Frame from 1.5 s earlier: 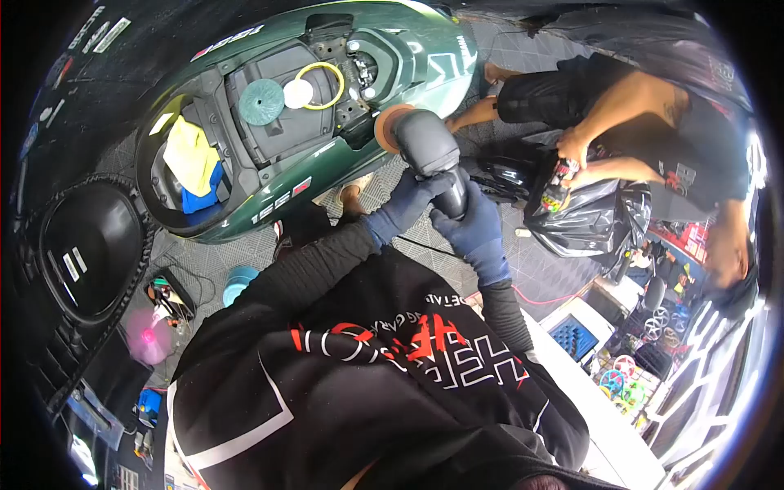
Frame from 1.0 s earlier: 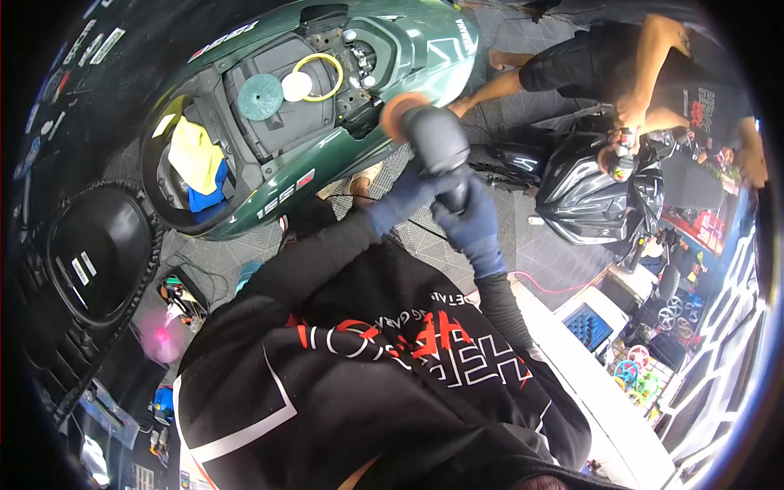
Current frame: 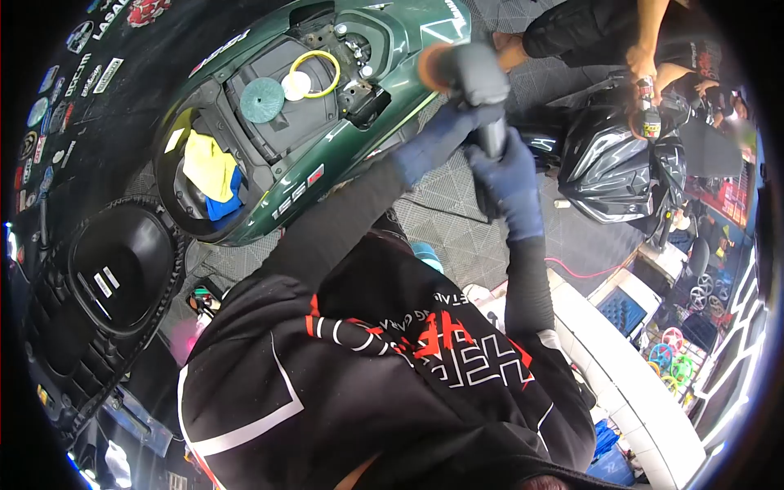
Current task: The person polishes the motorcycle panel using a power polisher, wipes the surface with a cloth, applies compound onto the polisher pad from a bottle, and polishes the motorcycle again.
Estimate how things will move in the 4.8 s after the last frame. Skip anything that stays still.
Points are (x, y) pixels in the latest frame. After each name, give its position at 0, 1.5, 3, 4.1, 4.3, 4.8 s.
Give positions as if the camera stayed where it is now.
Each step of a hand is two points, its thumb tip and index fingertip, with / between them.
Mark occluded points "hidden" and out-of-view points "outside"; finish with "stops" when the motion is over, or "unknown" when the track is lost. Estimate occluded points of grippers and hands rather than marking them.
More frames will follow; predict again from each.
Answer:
gray power polisher with orange pad: (475, 83) (399, 120) (474, 76) (477, 50) (484, 40) (471, 12)
left hand: (493, 114)/(494, 110) (412, 151)/(427, 146) (502, 96)/(509, 97) (499, 65)/(502, 68) (503, 63)/(509, 75) (483, 20)/(497, 37)
right hand: (468, 151)/(488, 130) (424, 166)/(439, 132) (496, 138)/(513, 104) (476, 107)/(502, 87) (465, 94)/(492, 88) (468, 64)/(492, 59)

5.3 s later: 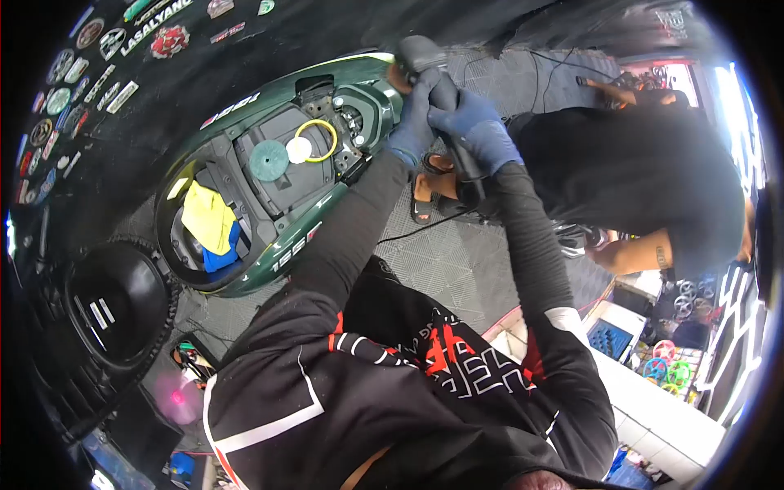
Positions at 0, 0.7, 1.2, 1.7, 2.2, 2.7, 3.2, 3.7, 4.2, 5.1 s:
gray power polisher with orange pad: (426, 69) (455, 81) (448, 123) (444, 104) (430, 169) (363, 230) (354, 217) (300, 275) (249, 318) (280, 309)
left hand: (431, 68)/(447, 72) (464, 88)/(472, 98) (459, 139)/(459, 143) (455, 113)/(456, 124) (443, 198)/(447, 195) (387, 253)/(396, 233) (368, 227)/(387, 225) (315, 286)/(339, 272) (272, 342)/(277, 320) (290, 341)/(296, 317)
right hand: (437, 105)/(464, 96) (448, 121)/(468, 116) (437, 172)/(457, 162) (437, 150)/(457, 142) (416, 219)/(444, 200) (376, 272)/(398, 239) (367, 267)/(391, 241) (328, 315)/(337, 280) (279, 348)/(279, 321) (279, 339)/(300, 318)

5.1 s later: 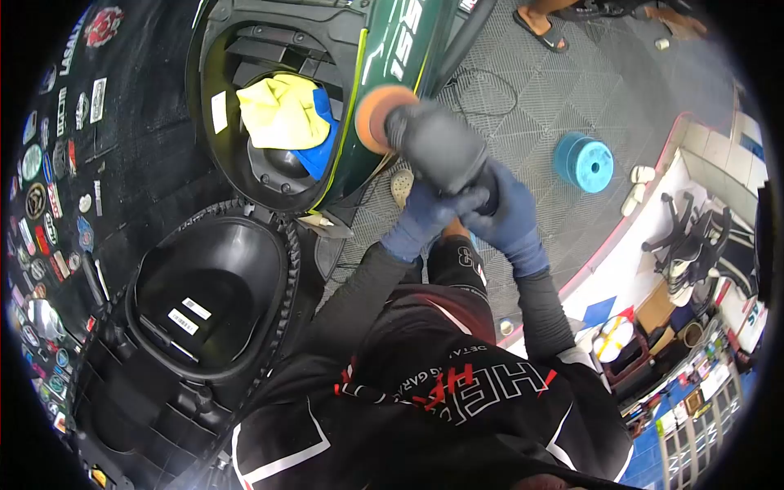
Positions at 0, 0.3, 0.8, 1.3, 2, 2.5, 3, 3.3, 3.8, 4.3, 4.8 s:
gray power polisher with orange pad: (441, 149) (463, 106) (470, 110) (466, 114) (475, 86) (479, 72) (478, 76) (485, 67) (489, 44) (492, 49) (491, 52)
left hand: (482, 194)/(472, 150) (503, 147)/(495, 132) (505, 153)/(493, 134) (492, 162)/(488, 141) (520, 128)/(508, 108) (526, 113)/(512, 97) (523, 119)/(509, 103) (528, 115)/(512, 97) (541, 81)/(521, 69) (546, 88)/(519, 74) (545, 93)/(524, 78)
right hand: (460, 205)/(481, 151) (476, 185)/(481, 145) (480, 185)/(478, 153) (472, 188)/(473, 151) (495, 154)/(496, 121) (501, 147)/(500, 111) (498, 143)/(496, 115) (501, 132)/(503, 102) (514, 113)/(510, 82) (517, 118)/(512, 80) (513, 124)/(511, 91)

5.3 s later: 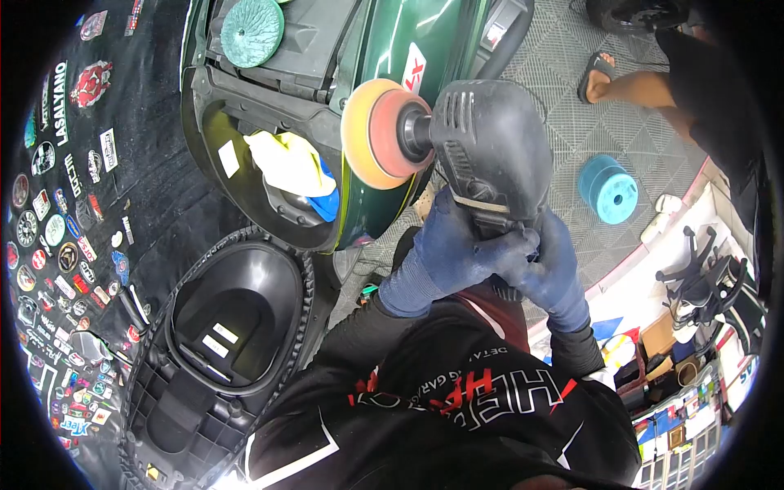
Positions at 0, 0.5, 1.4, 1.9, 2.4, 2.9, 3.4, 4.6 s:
gray power polisher with orange pad: (484, 156) (485, 144) (477, 194) (460, 204) (471, 196) (450, 222) (452, 238) (466, 232)
left hand: (525, 239)/(518, 198) (530, 233)/(520, 188) (507, 278)/(504, 205) (505, 274)/(495, 216) (505, 265)/(490, 214) (486, 284)/(475, 228) (475, 297)/(476, 242) (489, 295)/(533, 221)
right hand: (493, 249)/(508, 196) (497, 241)/(507, 183) (493, 263)/(522, 204) (476, 270)/(488, 211) (485, 259)/(485, 212) (465, 288)/(478, 236) (462, 288)/(474, 250) (510, 276)/(546, 211)

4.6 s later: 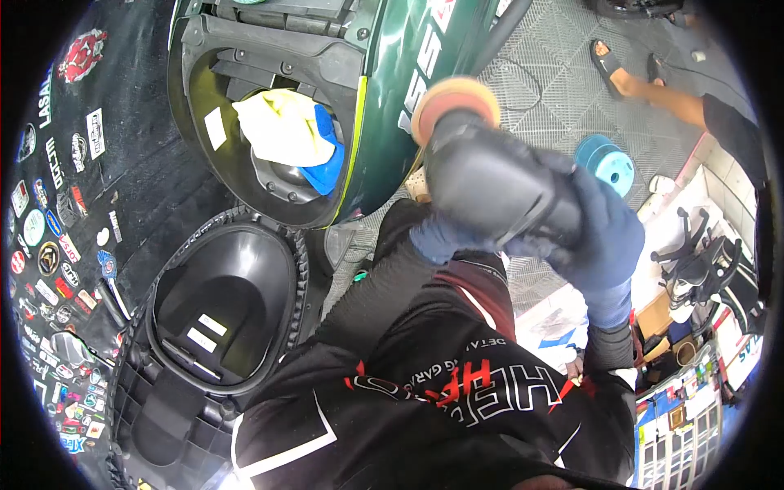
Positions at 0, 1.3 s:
left hand: (526, 249)/(561, 172) (519, 207)/(517, 134)
right hand: (537, 234)/(578, 158) (589, 221)/(590, 136)

